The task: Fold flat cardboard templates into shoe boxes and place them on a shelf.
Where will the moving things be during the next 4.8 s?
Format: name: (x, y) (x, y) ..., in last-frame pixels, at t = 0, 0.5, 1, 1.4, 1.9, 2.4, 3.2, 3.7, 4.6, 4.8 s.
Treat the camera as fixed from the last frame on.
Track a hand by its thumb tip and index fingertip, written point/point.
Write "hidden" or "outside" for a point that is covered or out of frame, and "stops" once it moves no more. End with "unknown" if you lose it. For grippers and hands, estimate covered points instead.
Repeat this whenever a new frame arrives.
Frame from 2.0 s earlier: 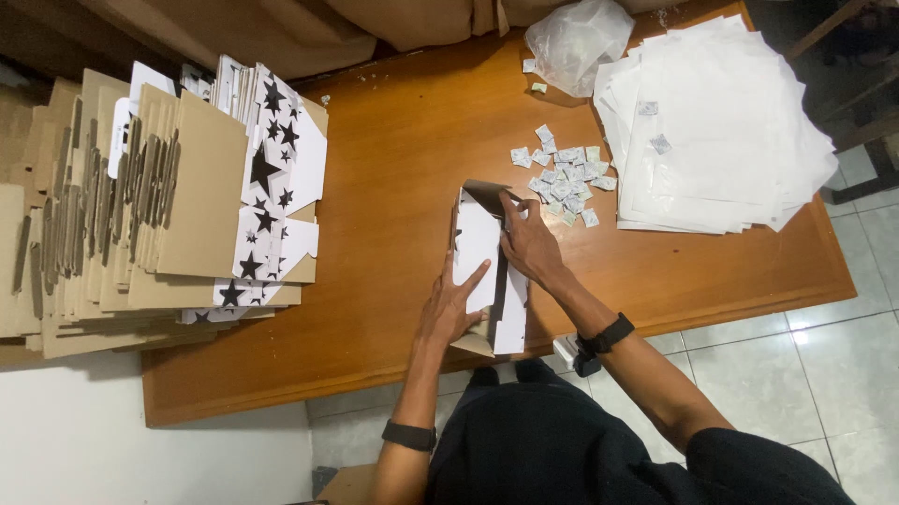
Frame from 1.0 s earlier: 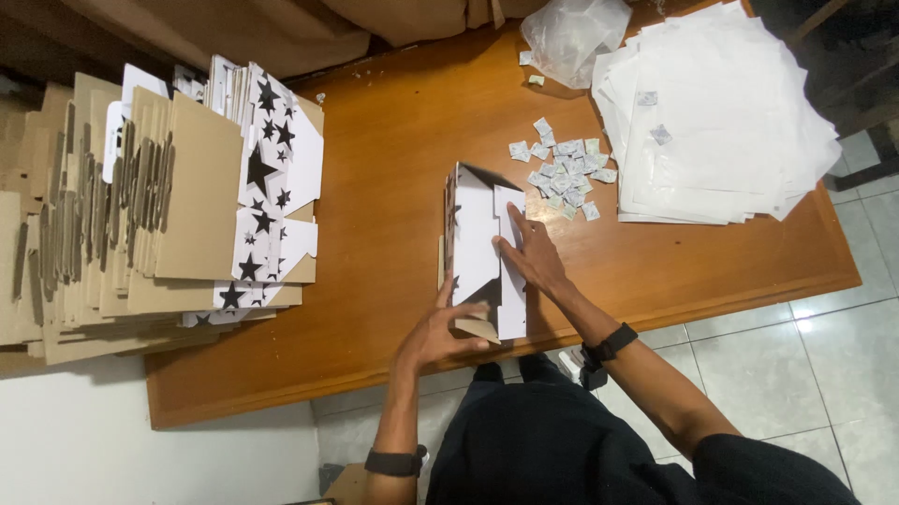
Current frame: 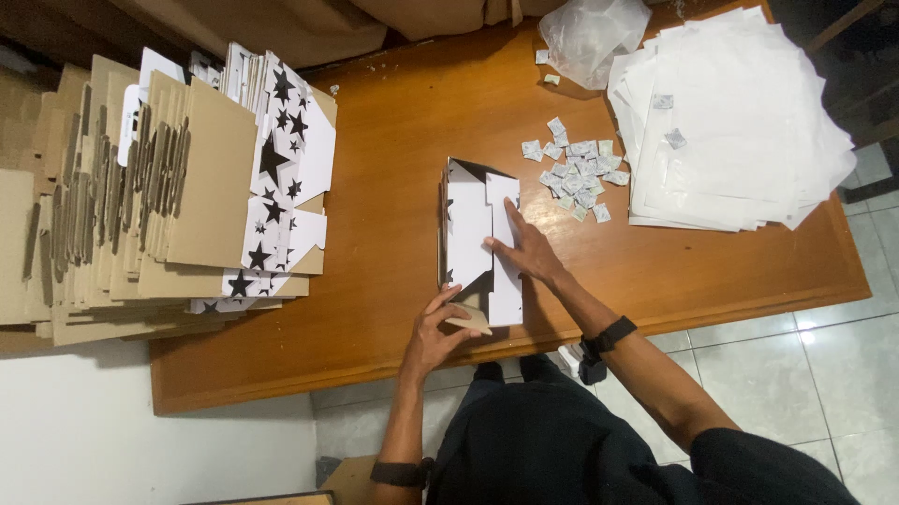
left hand: (479, 336)/(468, 320) (475, 359)/(469, 337) (480, 348)/(470, 331) (461, 300)/(452, 297) (460, 288)/(446, 277) (462, 285)/(444, 274) (484, 289)/(447, 268) (462, 250)/(437, 242) (440, 233)/(466, 209) (438, 231)/(464, 211)
right hand: (486, 244)/(509, 199) (474, 249)/(500, 214) (468, 278)/(499, 214) (465, 280)/(494, 215) (472, 264)/(496, 216) (470, 266)/(492, 215) (487, 269)/(503, 215) (481, 249)/(498, 206) (483, 246)/(490, 206) (482, 247)/(490, 209)

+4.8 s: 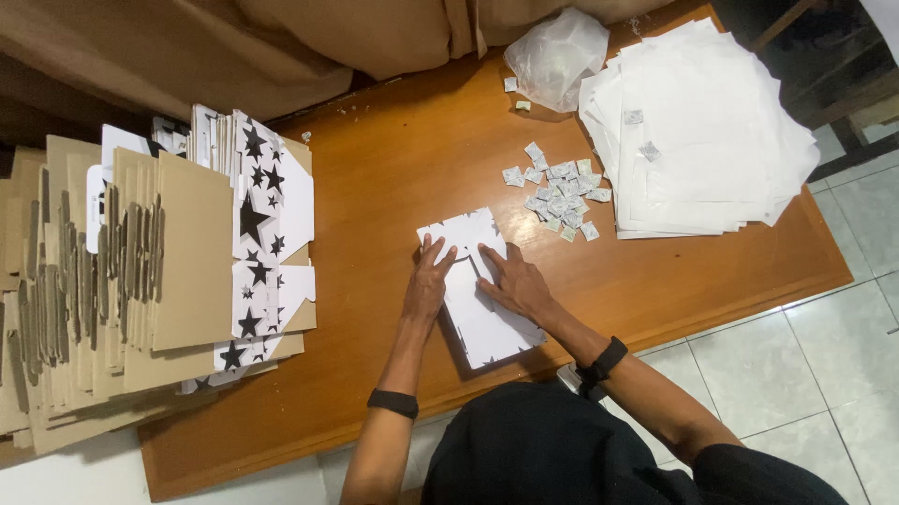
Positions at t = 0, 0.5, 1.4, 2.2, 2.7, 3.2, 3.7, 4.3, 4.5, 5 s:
white cardboard shoe box with black stars: (479, 288) (481, 286) (480, 292) (483, 289) (456, 261) (454, 259) (464, 275) (467, 264) stops
left hand: (432, 271)/(456, 248) (435, 269)/(458, 248) (471, 285)/(447, 251) (462, 289)/(413, 269) (479, 301)/(423, 244) (463, 308)/(491, 275) (450, 339)/(380, 315) (453, 329)/(403, 309) (447, 327)/(409, 308) (438, 325)/(416, 311)
right hand: (479, 283)/(482, 244) (480, 282)/(483, 244) (479, 284)/(487, 242) (485, 284)/(503, 236) (518, 257)/(533, 219) (522, 273)/(520, 248) (540, 298)/(547, 278) (533, 299)/(545, 248) (529, 294)/(541, 249) (526, 291)/(541, 251)

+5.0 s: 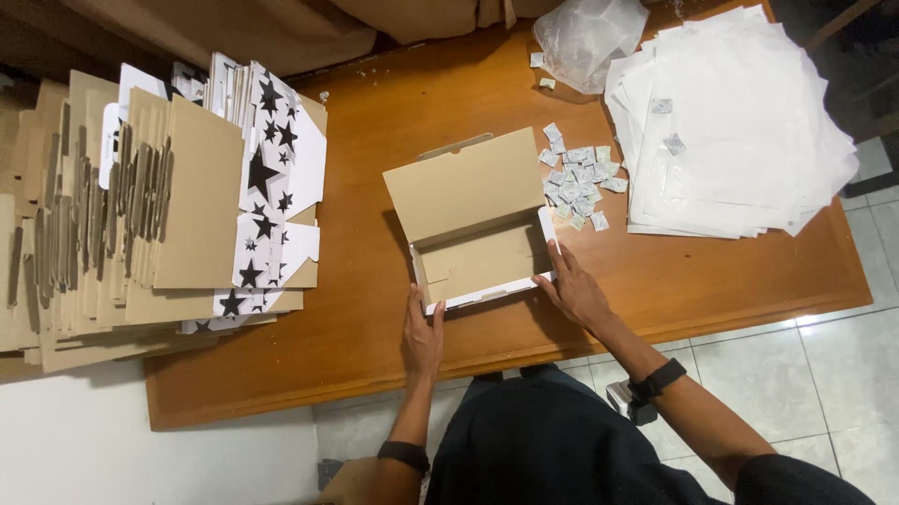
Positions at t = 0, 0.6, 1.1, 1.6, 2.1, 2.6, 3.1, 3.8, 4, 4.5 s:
white cardboard shoe box with black stars: (478, 241) (474, 242) (475, 243) (477, 243) (480, 247) (471, 223) stops
white tissue paper sheet: hidden hidden hidden hidden hidden hidden hidden (764, 132) (764, 132) (745, 122)
left hand: (442, 304)/(421, 287) (443, 314)/(431, 302) (436, 315)/(433, 312) (433, 307)/(432, 301) (435, 312)/(428, 301) (456, 303)/(442, 284) (581, 282)/(555, 234) (721, 179)/(686, 155) (709, 160)/(674, 144) (674, 163)/(655, 148)
right hand: (535, 279)/(555, 239) (540, 290)/(543, 282) (539, 289)/(552, 283) (537, 285)/(548, 277) (540, 287)/(553, 280) (572, 289)/(590, 255) (653, 286)/(688, 257) (802, 191)/(821, 172) (794, 166)/(809, 148) (766, 154)/(794, 136)

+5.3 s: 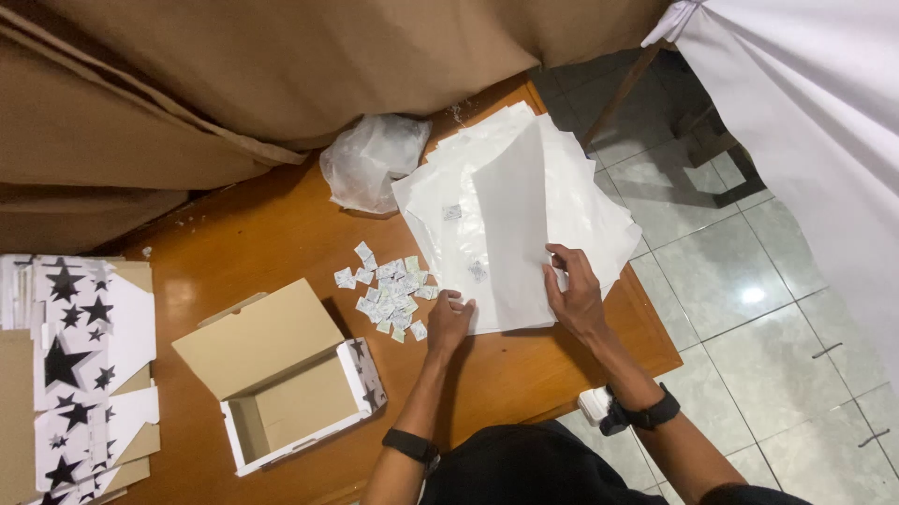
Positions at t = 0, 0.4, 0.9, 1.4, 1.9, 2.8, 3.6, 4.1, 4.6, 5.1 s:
white tissue paper sheet: (514, 231) (474, 327) (397, 435) (325, 435) (330, 399) (329, 407) (330, 396) (344, 399) (351, 393) (354, 386)
left hand: (471, 303)/(456, 296) (405, 289)/(381, 265) (316, 371)/(317, 356) (239, 459)/(245, 449) (248, 435)/(250, 436) (250, 456)/(240, 453) (323, 435)/(301, 398) (339, 427)/(316, 390) (345, 420)/(322, 382) (344, 412)/(325, 388)
right hand: (545, 268)/(550, 248) (515, 359)/(505, 329) (432, 444)/(416, 395) (393, 416)/(414, 367) (394, 365)/(402, 353) (384, 374)/(408, 336) (351, 411)/(327, 381) (356, 410)/(337, 374) (368, 404)/(355, 364) (368, 392)/(375, 356)

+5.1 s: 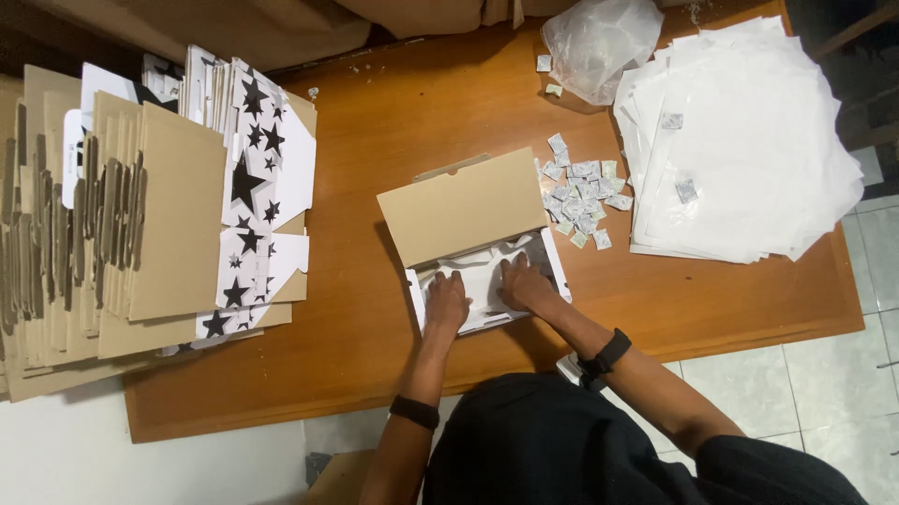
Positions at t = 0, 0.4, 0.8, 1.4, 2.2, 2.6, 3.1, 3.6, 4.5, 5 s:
small silica gel packet: (685, 189) (685, 189) (685, 189) (685, 189) (685, 189) (685, 189) (685, 189) (669, 186) (656, 211) (569, 263)
left hand: (472, 304)/(455, 275) (471, 326)/(446, 268) (471, 328)/(447, 269) (464, 309)/(452, 271) (481, 290)/(471, 273) (563, 293)/(544, 252) (650, 249)/(631, 221) (652, 199)/(641, 183) (652, 207)/(649, 208) (564, 262)/(564, 258)
right hand: (497, 291)/(508, 258) (504, 298)/(514, 250) (511, 290)/(511, 255) (501, 288)/(497, 263) (518, 289)/(517, 257) (599, 288)/(613, 252) (675, 252)/(690, 225) (695, 195)/(698, 173) (672, 209)/(672, 203) (582, 264)/(583, 257)

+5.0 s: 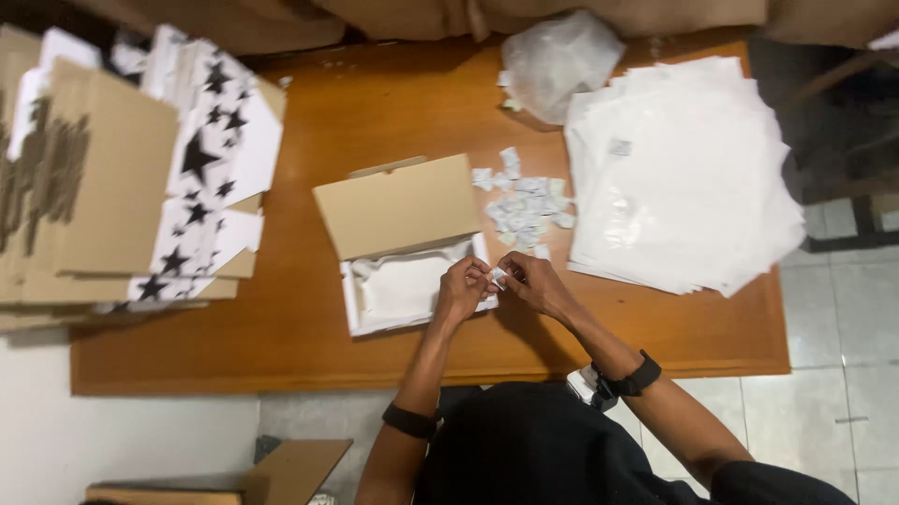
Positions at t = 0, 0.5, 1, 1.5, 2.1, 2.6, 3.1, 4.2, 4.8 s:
white cardboard shoe box with black stars: (409, 257) (409, 257) (400, 258) (407, 259) (405, 262) (404, 271) (409, 297) (405, 306) (406, 304)
small silica gel packet: (496, 276) (412, 279) (412, 279) (412, 279) (412, 279) (412, 279) hidden hidden hidden
left hand: (486, 275)/(488, 271) (414, 295)/(405, 277) (385, 323)/(386, 315) (383, 323)/(386, 326) (333, 261)/(322, 250) (328, 243)/(313, 230) (343, 314)/(333, 304) (392, 342)/(401, 332) (393, 347)/(402, 335)
right hand: (500, 279)/(504, 272) (433, 288)/(433, 266) (435, 315)/(435, 310) (443, 312)/(441, 309) (467, 245)/(474, 230) (468, 233)/(478, 197) (509, 277)/(485, 272) (433, 339)/(423, 331) (430, 346)/(424, 332)

